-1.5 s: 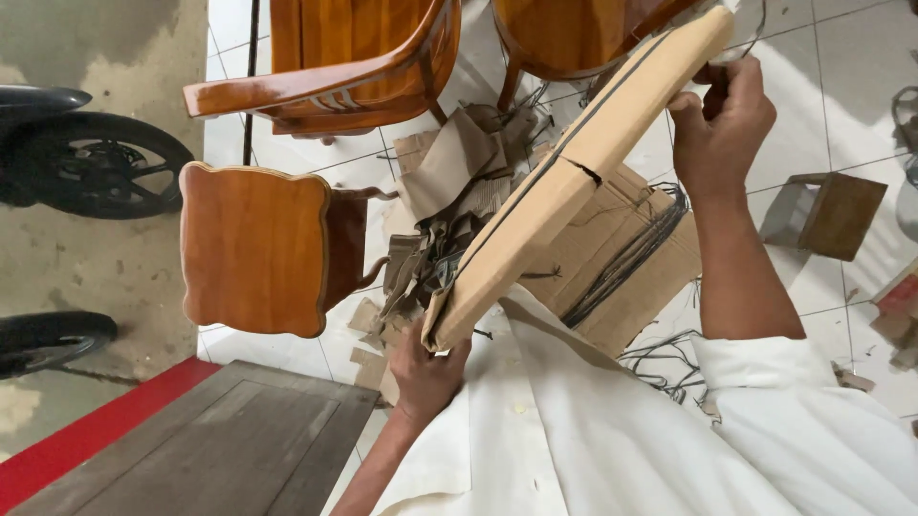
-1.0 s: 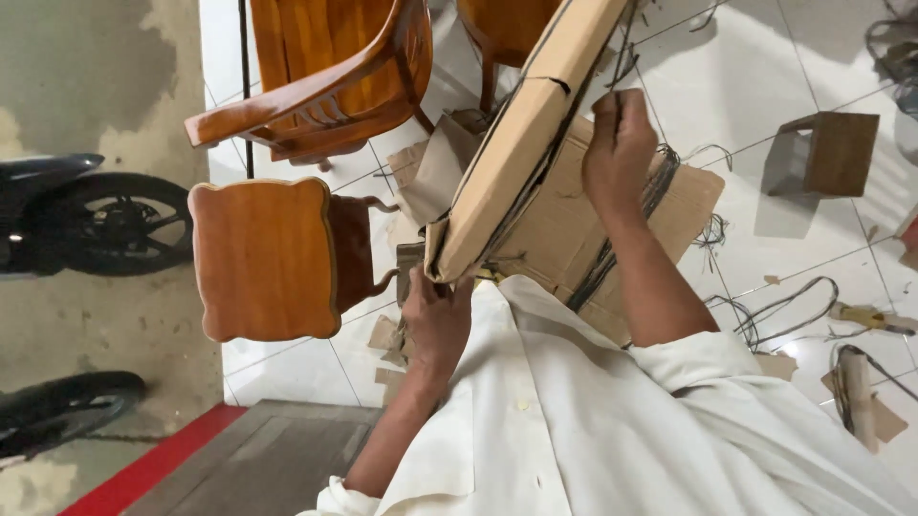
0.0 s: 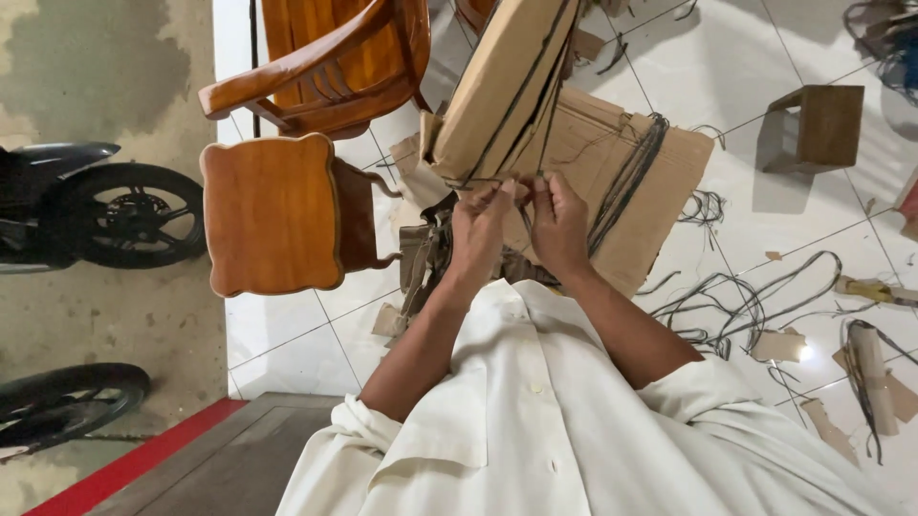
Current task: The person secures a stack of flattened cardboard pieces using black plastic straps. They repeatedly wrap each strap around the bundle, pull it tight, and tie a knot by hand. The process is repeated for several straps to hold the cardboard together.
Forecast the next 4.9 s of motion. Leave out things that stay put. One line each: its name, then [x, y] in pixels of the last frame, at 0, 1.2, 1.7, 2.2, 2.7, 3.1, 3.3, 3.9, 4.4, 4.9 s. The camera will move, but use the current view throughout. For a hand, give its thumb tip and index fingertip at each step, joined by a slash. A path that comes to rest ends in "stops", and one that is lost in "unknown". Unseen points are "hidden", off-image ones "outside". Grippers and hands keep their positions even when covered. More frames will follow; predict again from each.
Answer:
black plastic strap: [516, 175] [509, 164] [507, 177] [511, 177] [509, 170] [499, 154] [497, 158] [529, 175] [512, 165] [494, 181]
left hand: [516, 173]/[528, 196] [510, 166]/[514, 195] [506, 168]/[519, 185] [508, 167]/[505, 201] [506, 170]/[491, 204] [504, 164]/[489, 189] [501, 180]/[497, 198] [506, 167]/[495, 193] [504, 164]/[490, 187] [483, 187]/[484, 200]
right hand: [543, 178]/[524, 185] [589, 159]/[577, 167] [515, 195]/[510, 196] [521, 186]/[518, 192] [532, 151]/[525, 159] [539, 127]/[531, 118] [485, 164]/[503, 156] [647, 153]/[633, 157] [563, 147]/[580, 117] [519, 168]/[504, 186]

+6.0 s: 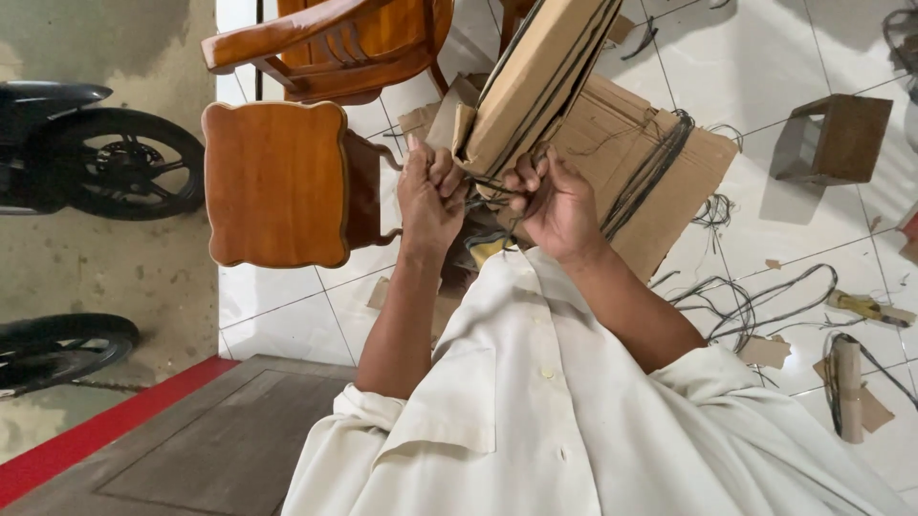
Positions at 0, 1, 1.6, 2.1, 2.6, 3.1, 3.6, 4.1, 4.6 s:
black plastic strap: [495, 183] [489, 187] [491, 188] [483, 183] [494, 184] [473, 185] [480, 189] stops
left hand: [412, 139]/[427, 172] [461, 185]/[468, 201] [476, 193]/[474, 185] [480, 201]/[482, 208] [474, 196]/[479, 196] [470, 196]/[472, 196] [479, 200]/[481, 198] [485, 210]/[483, 199] [474, 207]/[464, 196]
right hand: [552, 149]/[540, 174] [510, 200]/[501, 192] [499, 231]/[483, 224] [488, 203]/[481, 208] [564, 189]/[561, 178] [476, 196]/[477, 189] [488, 190]/[484, 193] [489, 196]/[485, 196] [532, 167]/[529, 176]

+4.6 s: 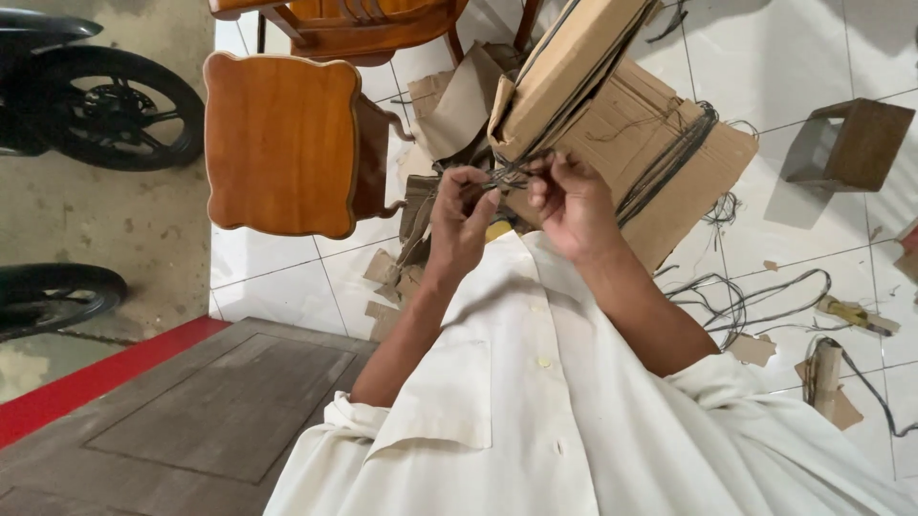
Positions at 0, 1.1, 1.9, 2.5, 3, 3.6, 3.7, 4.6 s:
cardboard bundle tied with straps: [574, 75] [574, 75] [574, 75] [572, 51] [588, 43] [583, 46] [582, 50] [591, 84]
left hand: [491, 191]/[482, 178] [515, 164]/[497, 159] [501, 164]/[490, 181] [493, 164]/[506, 172] [462, 135]/[480, 132] [416, 163]/[417, 153] [446, 181]/[443, 189] [495, 191]/[502, 198]
right hand: [556, 153]/[552, 162] [513, 218]/[508, 212] [504, 96]/[487, 86] [467, 111]/[483, 105] [473, 82]/[489, 100] [468, 84]/[481, 99] [469, 85]/[478, 97] [487, 90]/[469, 52]

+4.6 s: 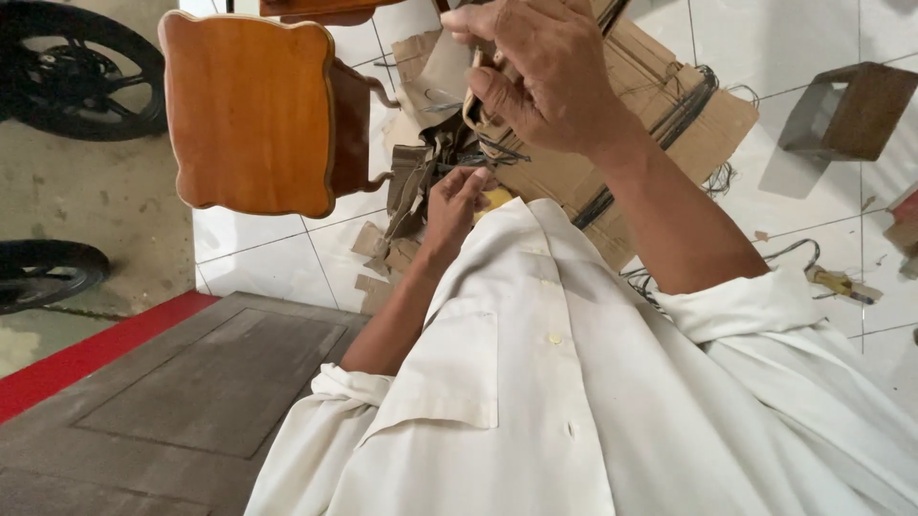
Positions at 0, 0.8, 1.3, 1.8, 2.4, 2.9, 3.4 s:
cardboard bundle tied with straps: [588, 57] [592, 81] [581, 69] [553, 54] [559, 20] [649, 16] [705, 64]
left hand: [484, 172]/[491, 178] [511, 151]/[496, 151] [495, 163]/[485, 177] [480, 166]/[469, 172] [480, 128]/[482, 134] [473, 153]/[478, 144] [504, 247]/[495, 238]
right hand: [469, 71]/[448, 24] [465, 83]/[443, 39] [452, 83]/[442, 56] [444, 84]/[435, 32] [440, 86]/[435, 31] [491, 97]/[464, 31] [480, 147]/[461, 52]

